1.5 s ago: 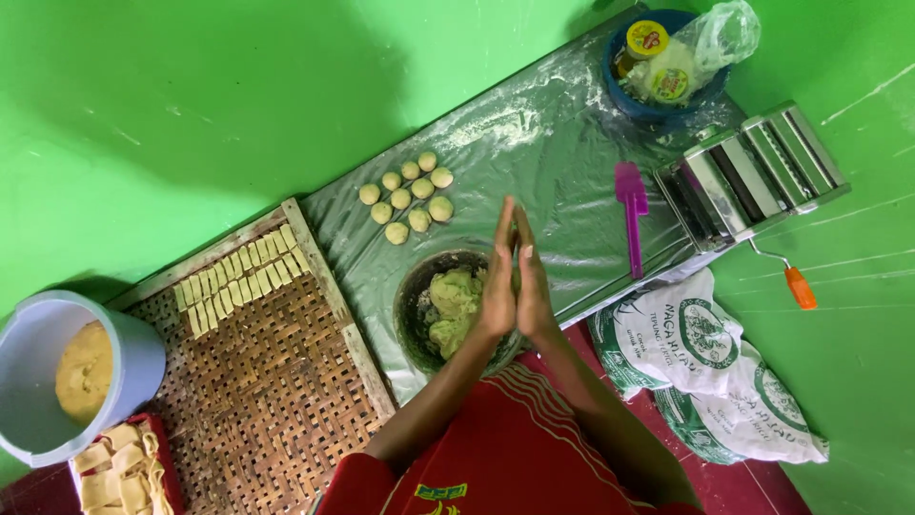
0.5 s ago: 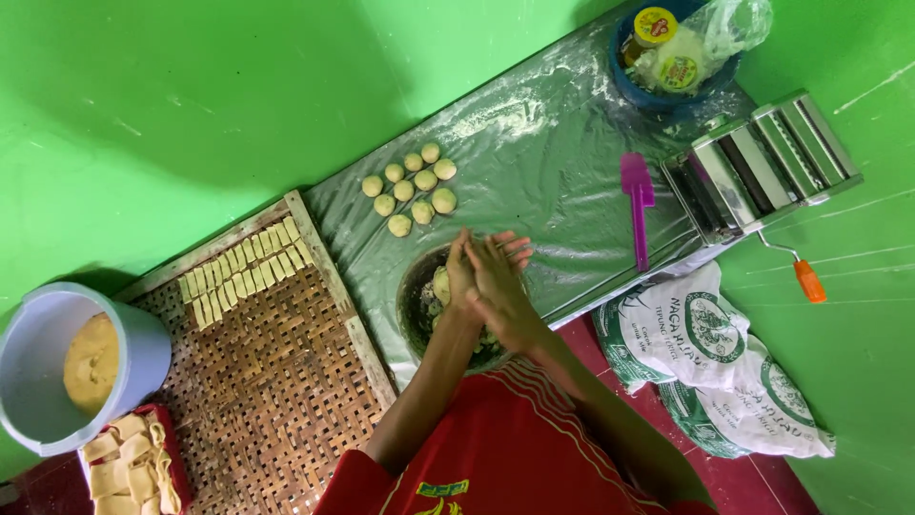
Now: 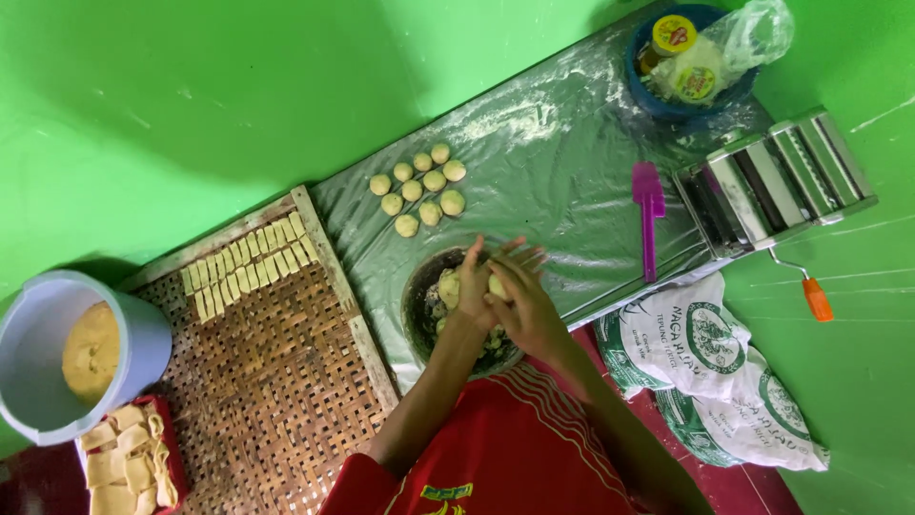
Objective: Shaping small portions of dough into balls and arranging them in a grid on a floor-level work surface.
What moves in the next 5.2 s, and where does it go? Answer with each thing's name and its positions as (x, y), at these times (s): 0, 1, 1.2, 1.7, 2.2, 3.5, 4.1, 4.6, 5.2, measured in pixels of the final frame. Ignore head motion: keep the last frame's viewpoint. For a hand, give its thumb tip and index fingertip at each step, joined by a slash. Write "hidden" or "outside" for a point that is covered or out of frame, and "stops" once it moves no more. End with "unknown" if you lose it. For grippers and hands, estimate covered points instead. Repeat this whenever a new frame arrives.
dough ball: (499, 286) (478, 187) (464, 183) (472, 187) stops
dough ball: (429, 213) hidden hidden (427, 209) (421, 219) hidden (478, 253) (479, 247) (473, 238)
left hand: (478, 232)/(522, 231) (462, 199)/(440, 192) (459, 198)/(438, 196) (432, 215)/(425, 197) (408, 190)/(421, 210) (470, 233)/(525, 198) (456, 208)/(481, 225) (470, 239)/(462, 207) (466, 236)/(475, 229)
right hand: (490, 294)/(489, 261) (470, 195)/(475, 171) (461, 196)/(460, 168) (475, 200)/(481, 179) (489, 203)/(486, 195) (492, 204)/(484, 169) (509, 221)/(497, 216) (490, 241)/(485, 227) (485, 249)/(488, 224)

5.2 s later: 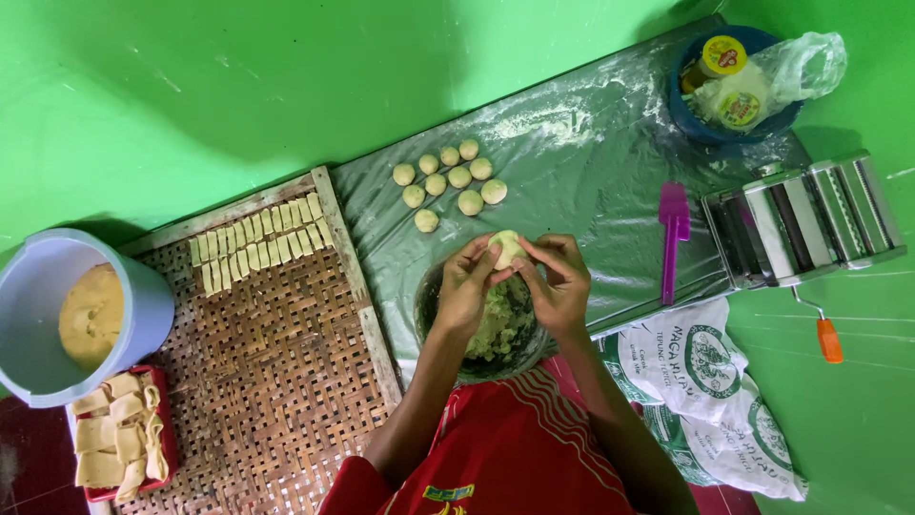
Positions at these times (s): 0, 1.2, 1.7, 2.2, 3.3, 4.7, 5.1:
dough ball: (505, 249) (451, 210) stops
large lump of dough: (493, 320) (493, 320) (493, 320) (481, 305) (489, 305) (484, 307) (483, 298)
dark metal mixing bowl: (482, 316) (482, 316) (482, 316) (482, 316) (482, 316) (482, 316) (480, 298)
left hand: (497, 245)/(503, 238) (449, 215)/(441, 202) (438, 224)/(434, 204) (490, 349)/(470, 277) (481, 300)/(475, 271) (481, 335)/(464, 279) (490, 319)/(461, 276)
right hand: (517, 261)/(523, 237) (535, 286)/(532, 271) (512, 306)/(513, 286) (482, 300)/(490, 271) (494, 291)/(496, 274) (507, 291)/(486, 272) (502, 287)/(494, 266)

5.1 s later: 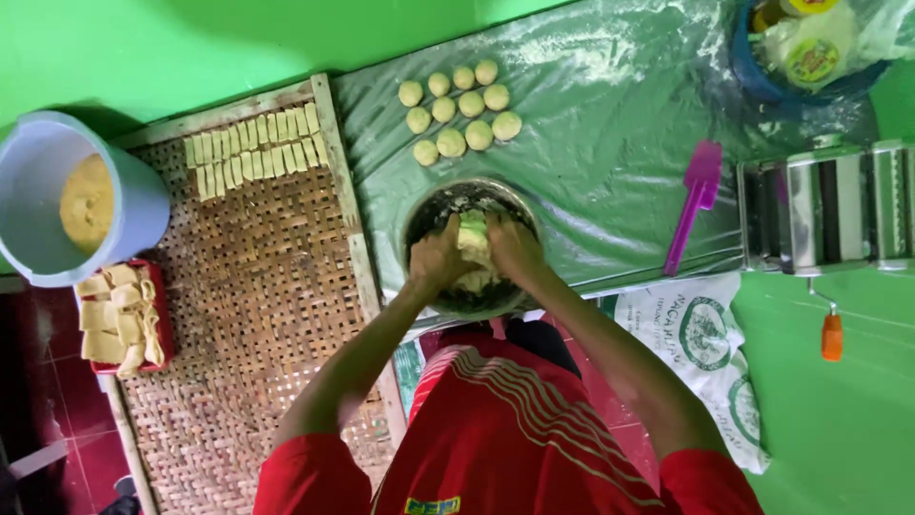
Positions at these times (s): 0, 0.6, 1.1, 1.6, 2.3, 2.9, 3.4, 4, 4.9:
large lump of dough: (473, 250) (478, 259) (468, 257) (465, 273) (463, 286) (454, 308) (430, 300) (425, 312) (413, 303)
small piece of dough: hidden hidden hidden hidden hidden hidden (521, 248) (479, 257) (498, 262)
dark metal mixing bowl: (470, 249) (474, 249) (467, 256) (460, 273) (445, 299) (402, 314) stops
left hand: (478, 272)/(455, 223) (476, 271)/(472, 217) (470, 265)/(456, 218) (472, 256)/(452, 219) (489, 258)/(469, 248) (474, 274)/(465, 262) (459, 259)/(458, 230) (461, 239)/(463, 230) (457, 256)/(439, 237)
right hand: (497, 240)/(491, 217) (485, 253)/(473, 216) (490, 263)/(497, 248) (481, 270)/(482, 238) (488, 263)/(492, 253) (479, 269)/(490, 265) (523, 226)/(515, 237) (477, 252)/(483, 242) (502, 235)/(483, 262)

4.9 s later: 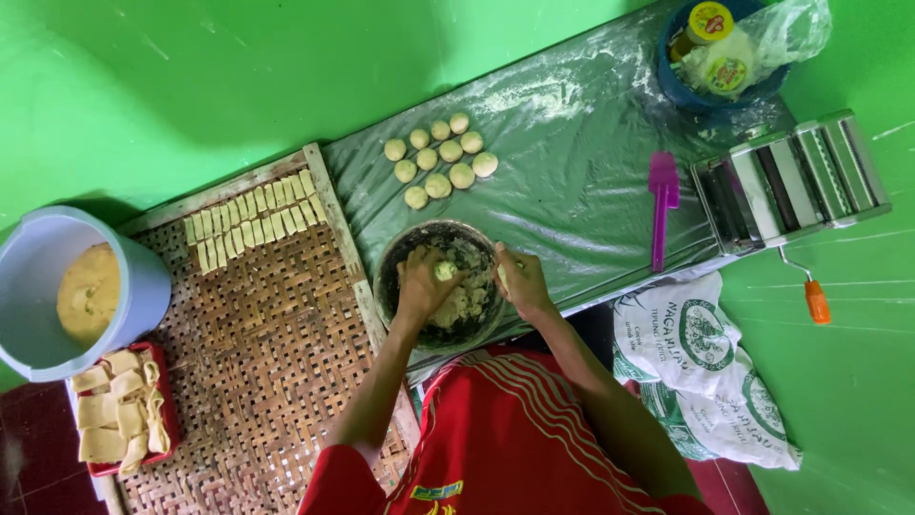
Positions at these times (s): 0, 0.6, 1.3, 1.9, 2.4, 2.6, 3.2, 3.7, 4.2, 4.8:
small piece of dough: (503, 272) (482, 256) (474, 244) (475, 244) (467, 257) (411, 228) (457, 237) (509, 242) (508, 260) (528, 246)
left hand: (464, 274)/(444, 260) (489, 229)/(489, 212) (459, 218)/(489, 216) (492, 231)/(492, 243) (474, 230)/(472, 248) (430, 211)/(434, 225) (454, 204)/(464, 235) (452, 211)/(505, 204) (480, 205)/(527, 196) (524, 205)/(551, 221)
right hand: (503, 246)/(490, 275) (481, 254)/(470, 246) (499, 230)/(488, 216) (482, 260)/(480, 234) (492, 257)/(478, 248) (496, 267)/(475, 257) (508, 254)/(504, 237) (499, 238)/(497, 218) (511, 236)/(501, 267) (590, 218)/(577, 204)

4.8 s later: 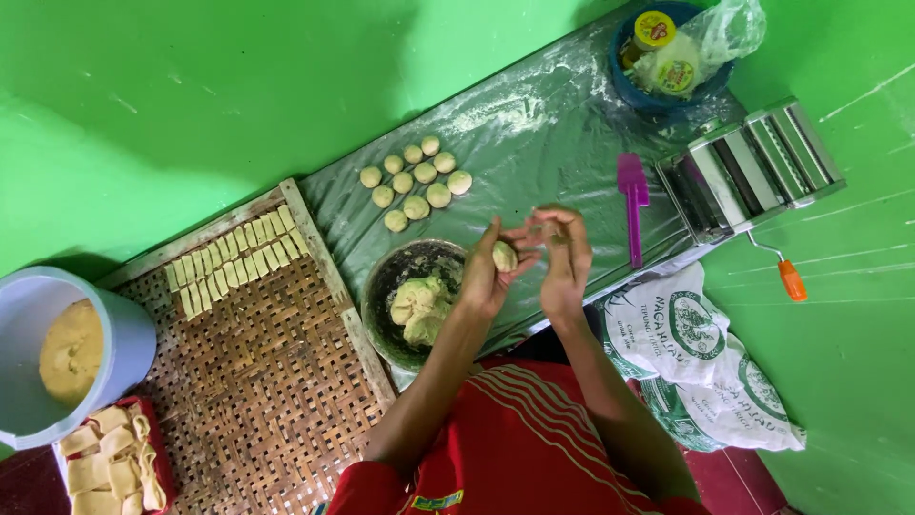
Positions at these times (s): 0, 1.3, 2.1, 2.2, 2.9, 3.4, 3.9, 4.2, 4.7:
small piece of dough: (503, 256) (504, 238) (503, 266) (508, 267) (515, 246) (504, 252) (504, 253) (519, 255) (507, 256)
left hand: (494, 217)/(523, 230) (496, 229)/(509, 215) (513, 246)/(509, 288) (512, 247)/(510, 296) (529, 257)/(525, 297) (498, 243)/(492, 269) (469, 235)/(498, 277) (503, 245)/(509, 266) (486, 238)/(517, 271)
right hand: (555, 224)/(543, 211) (506, 254)/(511, 213) (518, 254)/(515, 272) (526, 254)/(520, 264) (542, 227)/(529, 269) (525, 238)/(521, 270) (526, 235)/(510, 242) (535, 233)/(520, 230) (521, 240)/(513, 231)

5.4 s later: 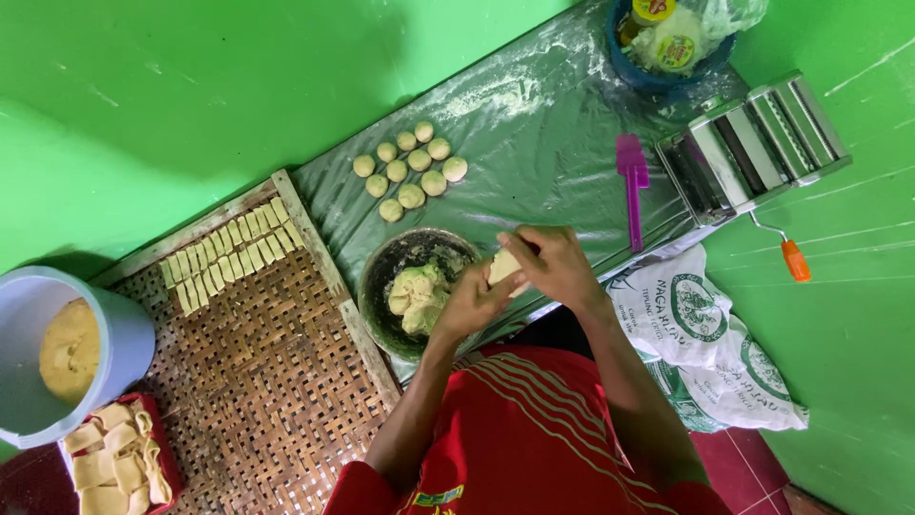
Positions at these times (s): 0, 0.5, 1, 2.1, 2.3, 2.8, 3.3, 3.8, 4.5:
small piece of dough: (508, 269) (500, 256) (494, 253) (455, 256) (448, 251) (465, 258) (495, 248) (528, 252) (648, 262)
left hand: (524, 277)/(512, 297) (515, 272)/(510, 264) (500, 264)/(491, 265) (466, 259)/(457, 259) (453, 253)/(444, 254) (462, 253)/(455, 246) (496, 253)/(486, 242) (513, 245)/(512, 244) (640, 274)/(627, 265)
right hand: (506, 241)/(517, 259) (515, 222)/(522, 247) (518, 228)/(503, 235) (486, 250)/(483, 240) (477, 262)/(476, 242) (478, 265)/(474, 255) (497, 255)/(502, 246) (531, 251)/(533, 253) (652, 275)/(657, 259)

